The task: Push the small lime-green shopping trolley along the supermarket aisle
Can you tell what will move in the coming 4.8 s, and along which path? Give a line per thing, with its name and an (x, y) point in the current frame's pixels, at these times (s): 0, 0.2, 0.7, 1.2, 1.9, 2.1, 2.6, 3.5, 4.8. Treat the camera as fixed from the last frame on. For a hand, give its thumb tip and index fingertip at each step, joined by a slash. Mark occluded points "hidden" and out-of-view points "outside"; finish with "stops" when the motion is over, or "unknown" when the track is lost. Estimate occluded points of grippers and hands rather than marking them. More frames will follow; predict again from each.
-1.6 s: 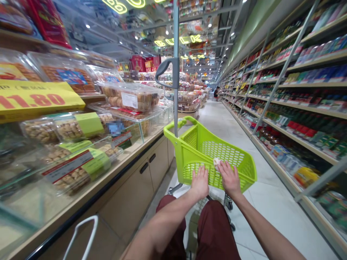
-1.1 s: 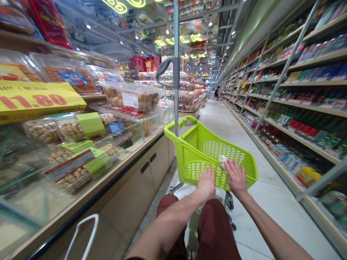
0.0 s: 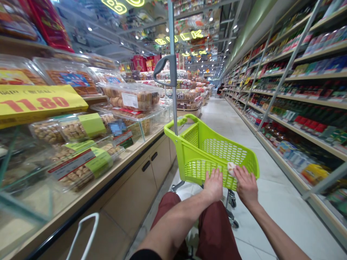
small lime-green shopping trolley: (210, 157) (210, 157) (208, 156) (209, 155) (210, 156) (209, 156) (207, 156) (209, 154) (202, 153)
crumpled white wipe: (231, 168) (238, 168) (250, 174) (236, 165) (214, 166) (209, 169) (202, 165) (190, 147) (161, 86)
left hand: (222, 190)/(222, 173) (227, 191)/(227, 175) (236, 195)/(238, 180) (222, 187)/(223, 172) (204, 178)/(203, 164) (200, 176)/(201, 163) (195, 173)/(196, 160) (183, 162)/(183, 150) (171, 132)/(167, 119)
right hand: (241, 182)/(234, 170) (243, 184)/(237, 171) (257, 191)/(249, 178) (243, 181)/(236, 170) (220, 178)/(212, 168) (217, 177)/(209, 169) (209, 173)/(201, 166) (195, 157)/(187, 150) (168, 98)/(161, 91)

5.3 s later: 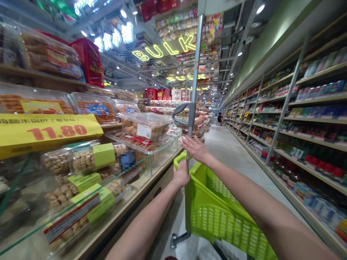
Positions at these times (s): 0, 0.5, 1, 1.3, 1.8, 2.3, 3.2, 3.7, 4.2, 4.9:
small lime-green shopping trolley: (223, 206) (222, 203) (225, 202) (224, 201) (225, 200) (224, 197) (226, 199) (226, 199) (226, 196) (223, 193)
crumpled white wipe: (183, 140) (183, 161) (181, 156) (182, 149) (182, 166) (184, 174) (199, 177) (210, 189) (210, 187) (195, 177)
left hand: (187, 176)/(186, 160) (179, 177)/(179, 163) (176, 178)/(175, 163) (179, 178)/(178, 163) (180, 183)/(180, 168) (180, 182)/(180, 167) (192, 187)/(196, 175) (192, 188)/(196, 179) (196, 193)/(197, 179) (184, 188)/(184, 172)
right hand: (188, 149)/(181, 145) (190, 167)/(182, 164) (189, 164)/(181, 160) (189, 159)/(182, 154) (189, 175)/(182, 171) (192, 183)/(184, 178) (205, 190)/(199, 178) (215, 206)/(208, 191) (218, 204)/(212, 189) (198, 190)/(193, 177)

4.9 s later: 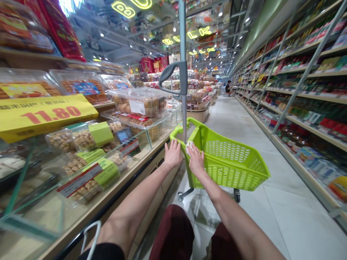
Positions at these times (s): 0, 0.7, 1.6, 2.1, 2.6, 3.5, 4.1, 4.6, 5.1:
small lime-green shopping trolley: (217, 159) (220, 162) (221, 172) (220, 178) (225, 181) (218, 176) (218, 176) (216, 172) (215, 171)
crumpled white wipe: (190, 147) (190, 143) (198, 154) (199, 159) (194, 159) (189, 170) (186, 173) (189, 161) (205, 162)
left hand: (180, 157)/(180, 143) (184, 155)/(183, 143) (181, 165)/(185, 151) (182, 170)/(186, 156) (178, 170)/(181, 155) (174, 186)/(178, 169) (176, 187)/(179, 170) (177, 157)/(181, 145) (179, 162)/(181, 148)
right hand: (193, 158)/(188, 147) (192, 154)/(190, 143) (200, 163)/(199, 151) (203, 170)/(198, 158) (199, 171)/(194, 159) (192, 184)/(183, 176) (191, 183)/(183, 177) (197, 173)/(188, 165) (209, 174)/(202, 162)

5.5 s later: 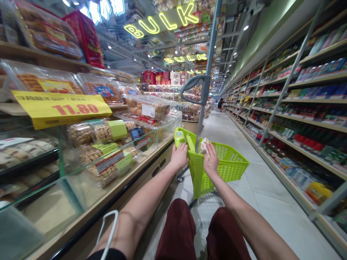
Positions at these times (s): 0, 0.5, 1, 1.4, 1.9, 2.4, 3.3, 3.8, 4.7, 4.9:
crumpled white wipe: (204, 145) (191, 150) (191, 152) (206, 123) (206, 120) (206, 128) (205, 141) (209, 123) (203, 146) (204, 144)
left hand: (187, 158)/(188, 147) (188, 157)/(189, 147) (190, 158)/(188, 144) (203, 154)/(200, 138) (204, 154)/(203, 138) (205, 155)/(204, 139) (203, 155)/(201, 140) (207, 152)/(205, 136) (199, 156)/(195, 142) (195, 158)/(194, 147)
right hand: (206, 155)/(203, 145) (198, 156)/(191, 146) (199, 155)/(191, 146) (213, 134)/(204, 127) (212, 133)/(204, 126) (213, 140)/(205, 134) (213, 152)/(205, 146) (216, 134)/(209, 128) (211, 155)/(203, 149) (211, 154)/(203, 148)

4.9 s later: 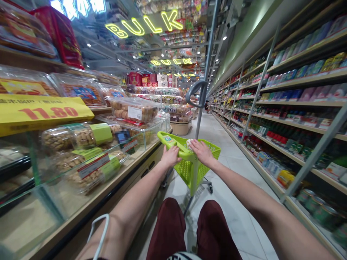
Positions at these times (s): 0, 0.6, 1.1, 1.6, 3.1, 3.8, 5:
crumpled white wipe: (189, 143) (198, 151) (208, 153) (212, 151) (210, 151) (206, 150) hidden
left hand: (181, 157)/(181, 147) (193, 160)/(191, 153) (189, 156)/(187, 147) (194, 159)/(191, 148) (190, 160)/(186, 148) (188, 162)/(183, 149) (187, 159)/(185, 148)
right hand: (196, 152)/(189, 147) (204, 157)/(197, 150) (210, 156)/(205, 152) (216, 155)/(211, 150) (212, 160)/(206, 151) (209, 159)/(204, 148) unknown

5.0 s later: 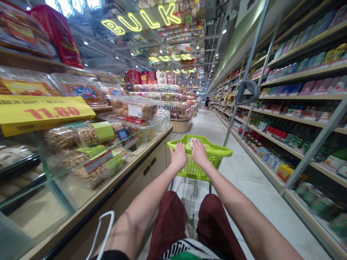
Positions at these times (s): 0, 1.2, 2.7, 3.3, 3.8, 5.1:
crumpled white wipe: hidden (174, 142) (197, 144) (211, 143) (208, 143) (180, 140)
left hand: (187, 154)/(185, 144) (172, 146)/(176, 140) (194, 150)/(200, 144) (211, 149)/(214, 143) (207, 150)/(212, 144) (178, 145)/(183, 140)

